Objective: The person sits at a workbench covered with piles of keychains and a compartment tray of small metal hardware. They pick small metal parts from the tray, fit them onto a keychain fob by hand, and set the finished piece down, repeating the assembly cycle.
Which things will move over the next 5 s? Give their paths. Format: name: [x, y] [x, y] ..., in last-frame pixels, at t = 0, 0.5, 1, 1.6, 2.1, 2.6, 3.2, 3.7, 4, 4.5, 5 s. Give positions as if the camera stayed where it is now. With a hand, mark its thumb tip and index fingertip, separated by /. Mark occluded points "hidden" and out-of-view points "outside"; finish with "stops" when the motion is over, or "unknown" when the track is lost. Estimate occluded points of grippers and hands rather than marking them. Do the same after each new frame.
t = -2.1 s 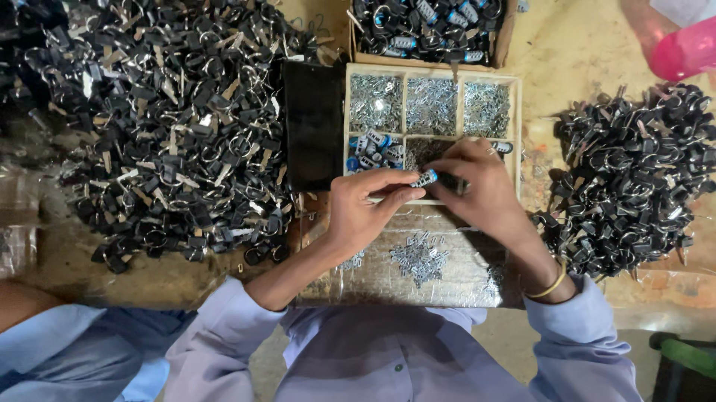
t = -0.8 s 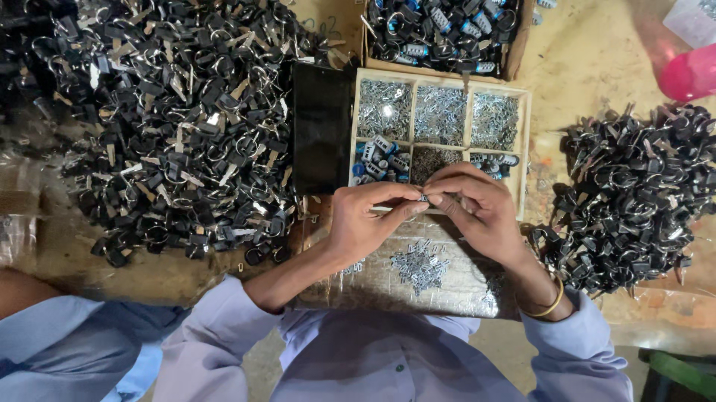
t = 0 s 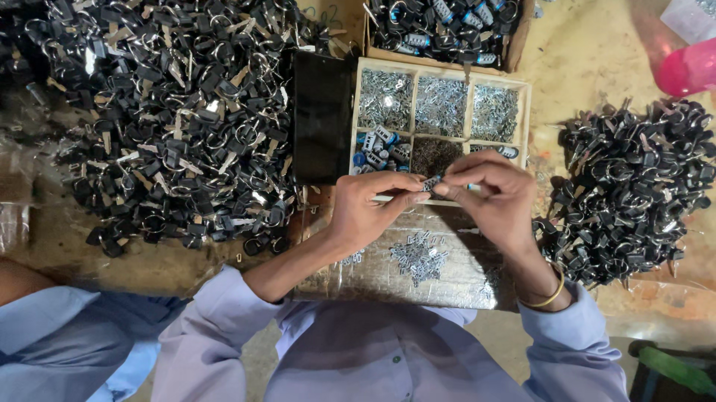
silver lock cylinder with blue cap: [432, 183] [428, 185] [431, 178] [430, 178] [428, 181] [428, 179] [398, 265] [394, 308] [395, 302] [401, 295] [405, 296]
left hand: [420, 196]/[419, 184] [422, 195]/[420, 183] [417, 189]/[416, 179] [419, 190]/[417, 179] [418, 191]/[417, 180] [419, 189]/[417, 178] [386, 274]/[381, 262] [388, 317]/[387, 300] [389, 314]/[386, 297] [395, 307]/[391, 292] [399, 308]/[394, 296]
right hand: [442, 185]/[443, 174] [437, 185]/[430, 176] [444, 177]/[445, 165] [447, 179]/[445, 169] [447, 191]/[439, 176] [476, 199]/[474, 187] [478, 279]/[491, 271] [445, 314]/[470, 283] [447, 316]/[453, 303] [421, 307]/[426, 301] [425, 305]/[427, 297]

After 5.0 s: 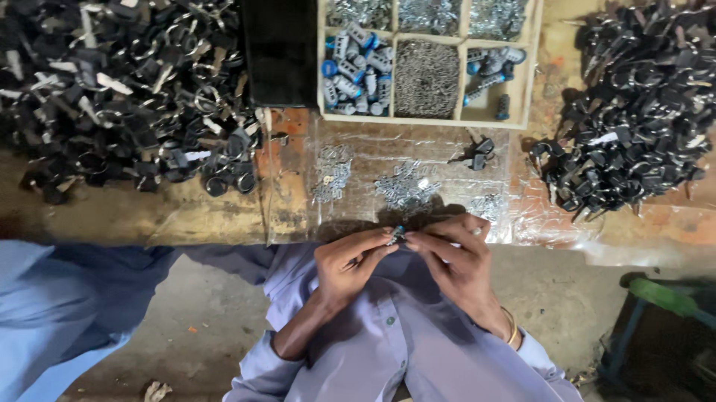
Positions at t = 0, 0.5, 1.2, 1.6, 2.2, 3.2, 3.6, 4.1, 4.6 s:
right hand: [418, 242]/[419, 233] [448, 244]/[459, 229] [438, 247]/[441, 240] [407, 243]/[419, 236] [405, 249]/[408, 233] [418, 254]/[420, 245] [408, 248]/[408, 238] [405, 257]/[409, 246] [415, 251]/[422, 241]

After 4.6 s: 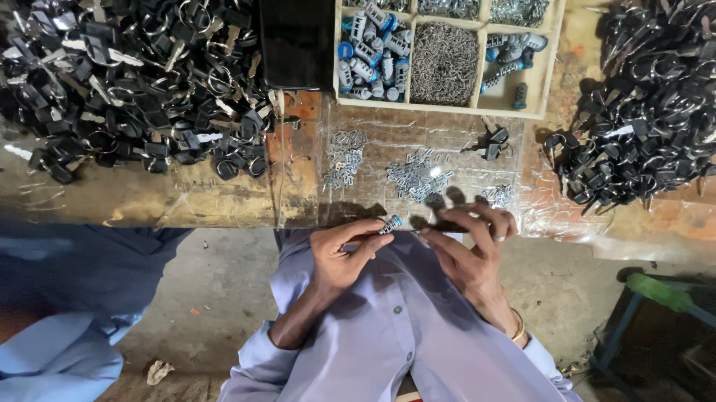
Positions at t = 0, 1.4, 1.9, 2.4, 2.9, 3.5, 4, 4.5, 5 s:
silver lock cylinder with blue cap: [389, 224] [385, 221] [388, 216] [383, 217] [363, 212] [351, 211] [367, 209] [374, 215] [398, 241]
left hand: [385, 238]/[378, 222] [378, 236]/[373, 220] [382, 230]/[377, 215] [374, 230]/[373, 218] [358, 224]/[351, 212] [350, 224]/[339, 213] [366, 225]/[355, 211] [366, 228]/[366, 221] [400, 248]/[398, 233]
right hand: [422, 238]/[429, 228] [451, 238]/[449, 227] [404, 230]/[407, 224] [392, 235]/[393, 226] [376, 223]/[368, 211] [380, 227]/[378, 212] [386, 223]/[387, 216] [386, 232]/[390, 215] [447, 197]/[448, 178]

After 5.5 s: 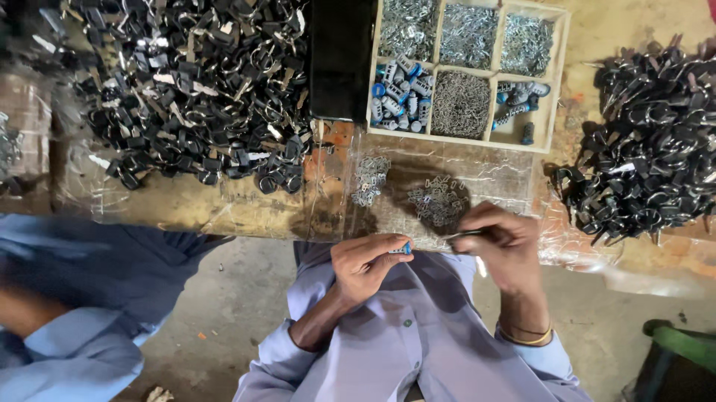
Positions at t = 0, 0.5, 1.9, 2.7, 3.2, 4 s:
black-headed keys on a ring: [483, 234] [442, 243] hidden hidden hidden hidden
silver lock cylinder with blue cap: hidden hidden hidden hidden [501, 116] [454, 109]
left hand: [400, 251]/[403, 239] [398, 250]/[399, 236] [415, 255]/[416, 237] [481, 119]/[481, 123] [470, 135]/[500, 124] [451, 118]/[457, 99]
right hand: [465, 240]/[471, 226] [432, 248]/[433, 234] [561, 140]/[570, 124] [548, 143]/[558, 132] [566, 181]/[580, 180] [491, 145]/[493, 127]

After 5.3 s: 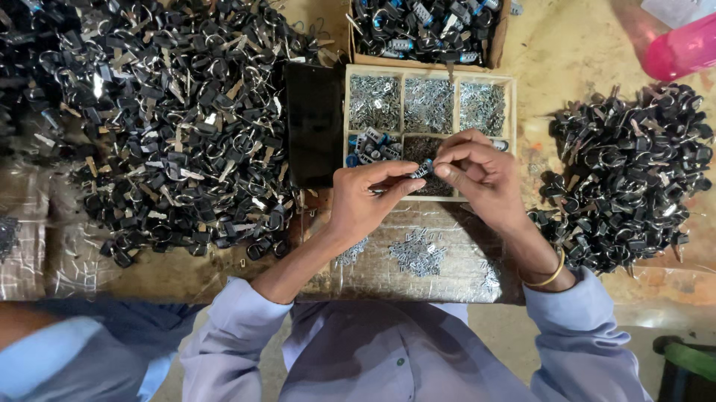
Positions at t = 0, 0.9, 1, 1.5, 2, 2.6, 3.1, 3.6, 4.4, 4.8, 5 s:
right hand: [439, 170]/[438, 161] [432, 175]/[429, 165] [433, 175]/[430, 167] [433, 176]/[428, 171] [433, 175]/[430, 169] [440, 167]/[436, 154] [440, 163]/[448, 154] [432, 179]/[425, 170] [439, 171]/[437, 159] [442, 164]/[446, 152] [434, 172]/[431, 161]

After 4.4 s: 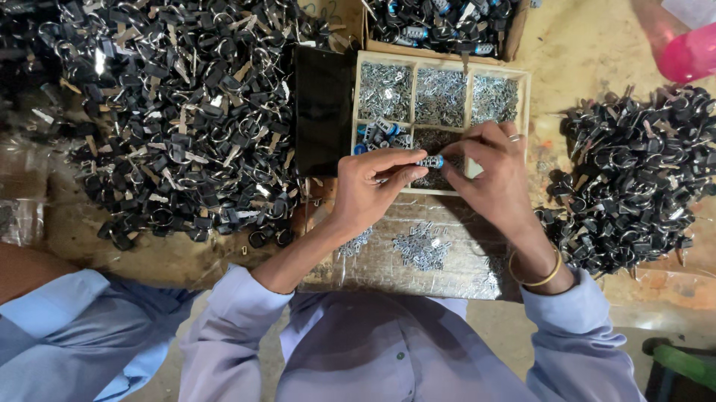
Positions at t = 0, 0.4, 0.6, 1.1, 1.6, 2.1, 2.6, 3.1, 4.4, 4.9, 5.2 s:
silver lock cylinder with blue cap: [431, 162] [431, 164] [427, 165] [426, 168] [433, 166] [432, 164] [430, 166] [429, 167] [425, 196] [391, 300] [387, 295]
left hand: [419, 171]/[422, 152] [421, 173]/[425, 154] [421, 174]/[423, 155] [422, 177]/[422, 161] [421, 175]/[421, 163] [419, 174]/[420, 163] [421, 175]/[420, 163] [420, 174]/[420, 163] [411, 210]/[408, 196] [385, 309]/[378, 294] [383, 305]/[378, 289]
right hand: [445, 166]/[445, 154] [450, 158]/[455, 146] [441, 166]/[438, 154] [439, 171]/[434, 159] [446, 164]/[444, 151] [448, 159]/[451, 152] [443, 166]/[442, 155] [441, 172]/[440, 159] [487, 235]/[489, 218] [439, 288]/[455, 277] [429, 301]/[444, 275]

